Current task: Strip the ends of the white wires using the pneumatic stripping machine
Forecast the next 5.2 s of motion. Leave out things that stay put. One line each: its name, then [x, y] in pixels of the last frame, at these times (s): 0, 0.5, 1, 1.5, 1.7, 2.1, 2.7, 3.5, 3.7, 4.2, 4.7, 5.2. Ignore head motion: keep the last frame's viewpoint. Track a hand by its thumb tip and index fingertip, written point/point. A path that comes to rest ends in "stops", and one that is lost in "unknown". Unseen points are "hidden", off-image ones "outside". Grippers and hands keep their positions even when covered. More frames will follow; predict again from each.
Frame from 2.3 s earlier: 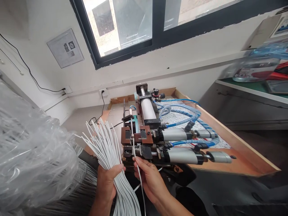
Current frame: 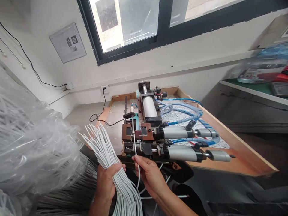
large bundle of white wires: [113, 167] [114, 164] [113, 159] [114, 160] [115, 160] [115, 160] [119, 174] [120, 174] [120, 176] [120, 175] [119, 176] [117, 176]
small bunch of white wires: [137, 163] [144, 168] [150, 162] [149, 162] [150, 161] [149, 160] [148, 168] [149, 166] [143, 165] [149, 168] [148, 171] [150, 175]
left hand: [121, 163]/[118, 159] [123, 162]/[120, 156] [123, 157]/[119, 148] [124, 159]/[120, 152] [124, 159]/[120, 155] [125, 159]/[121, 151] [130, 176]/[127, 169] [129, 178]/[126, 168] [131, 181]/[129, 169] [131, 181]/[127, 174] [130, 181]/[129, 173] [128, 180]/[125, 177]
right hand: [135, 155]/[132, 159] [128, 174]/[128, 176] [135, 155]/[136, 161] [134, 157]/[134, 161] [134, 156]/[135, 160] [134, 155]/[136, 161] [132, 163]/[130, 167] [134, 161]/[136, 169] [131, 162]/[131, 169] [135, 163]/[135, 169] [133, 165]/[132, 170] [134, 173]/[138, 183]

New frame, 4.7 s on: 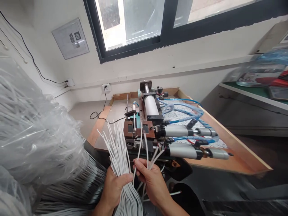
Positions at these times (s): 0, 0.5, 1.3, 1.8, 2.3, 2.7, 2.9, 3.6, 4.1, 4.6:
large bundle of white wires: [122, 170] [120, 170] [119, 169] [114, 164] [114, 157] [115, 156] [116, 160] [119, 170] [119, 170] [117, 165]
small bunch of white wires: [149, 166] [152, 170] [149, 163] [145, 173] [152, 162] [151, 158] [148, 157] [152, 168] [151, 168] [147, 162]
left hand: [132, 175]/[131, 167] [130, 174]/[127, 171] [129, 172]/[127, 168] [125, 166]/[122, 164] [123, 158]/[121, 154] [124, 156]/[122, 153] [127, 162]/[123, 155] [130, 174]/[128, 167] [130, 172]/[128, 166] [127, 166]/[125, 160]
right hand: [135, 160]/[134, 165] [136, 168]/[139, 177] [137, 157]/[137, 164] [130, 178]/[130, 179] [139, 156]/[138, 156] [137, 153]/[137, 155] [135, 153]/[134, 155] [136, 164]/[136, 172] [136, 161]/[135, 167] [136, 158]/[134, 162]

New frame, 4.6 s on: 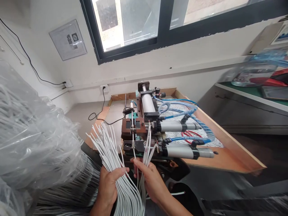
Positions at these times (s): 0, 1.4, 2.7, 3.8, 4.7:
large bundle of white wires: [115, 167] [116, 159] [118, 171] [117, 173] [120, 171]
small bunch of white wires: [146, 163] [147, 158] [148, 162] [153, 171] hidden
left hand: [125, 168]/[123, 162] [128, 160]/[122, 152] [129, 174]/[126, 168] [128, 176]/[124, 172] [127, 169]/[124, 165]
right hand: [135, 160]/[132, 163] [135, 155]/[136, 162] [135, 155]/[132, 159] [138, 165]/[137, 172] [129, 193]/[118, 188]

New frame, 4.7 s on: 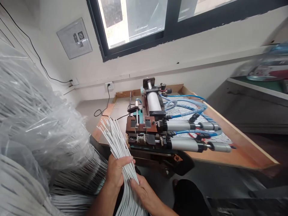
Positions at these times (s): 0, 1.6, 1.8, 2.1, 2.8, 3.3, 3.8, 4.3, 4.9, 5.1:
large bundle of white wires: [125, 160] hidden [120, 156] [119, 152] [120, 150] [120, 146] [118, 143] [118, 143] [124, 161] [122, 160]
small bunch of white wires: hidden [148, 155] [154, 154] [153, 151] [154, 150] [145, 156] [154, 151] [151, 148] [151, 157] [153, 156]
right hand: [133, 179]/[123, 175] [136, 151]/[135, 157] [139, 150]/[138, 155] [139, 147]/[138, 153] [140, 144]/[140, 151] [133, 155]/[129, 158] [140, 147]/[140, 153] [139, 144]/[140, 151] [138, 150]/[134, 156] [140, 149]/[136, 154]

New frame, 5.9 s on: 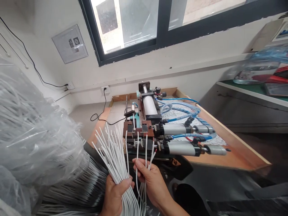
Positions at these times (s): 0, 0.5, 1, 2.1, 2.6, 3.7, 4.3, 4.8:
small bunch of white wires: [148, 166] [146, 161] [148, 162] [150, 167] [150, 169] [153, 174] [153, 172] [141, 180]
left hand: [131, 179]/[129, 175] [132, 176]/[129, 172] [128, 175]/[125, 170] [129, 181]/[127, 176] [127, 178]/[125, 176] [130, 180]/[128, 176] [129, 179]/[127, 176] [128, 183]/[126, 177]
right hand: [135, 160]/[132, 161] [134, 155]/[131, 157] [138, 155]/[133, 156] [135, 162]/[134, 169] [136, 164]/[134, 168] [137, 169]/[136, 170] [138, 167]/[137, 173] [141, 184]/[142, 182]

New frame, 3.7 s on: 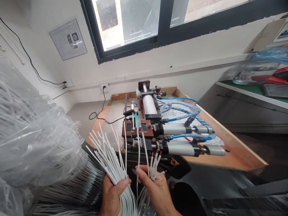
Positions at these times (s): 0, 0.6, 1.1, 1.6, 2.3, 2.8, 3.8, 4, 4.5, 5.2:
large bundle of white wires: [118, 178] [118, 177] [117, 181] [119, 183] [121, 185] [117, 178] [120, 170] [120, 170] [116, 159] [115, 153]
small bunch of white wires: [152, 174] [152, 172] [139, 179] hidden hidden hidden hidden hidden hidden hidden
white wire: hidden hidden hidden [135, 161] [144, 160] [151, 160] hidden hidden hidden hidden
white wire: hidden hidden hidden hidden hidden hidden hidden hidden [138, 162] [136, 154]
right hand: [136, 169]/[134, 170] [137, 167]/[136, 173] [139, 183]/[140, 181] [134, 158]/[129, 162] [133, 158]/[132, 166] [136, 158]/[136, 167] [130, 182]/[126, 195] [129, 180]/[127, 183] [138, 159]/[137, 167] [133, 154]/[131, 159]

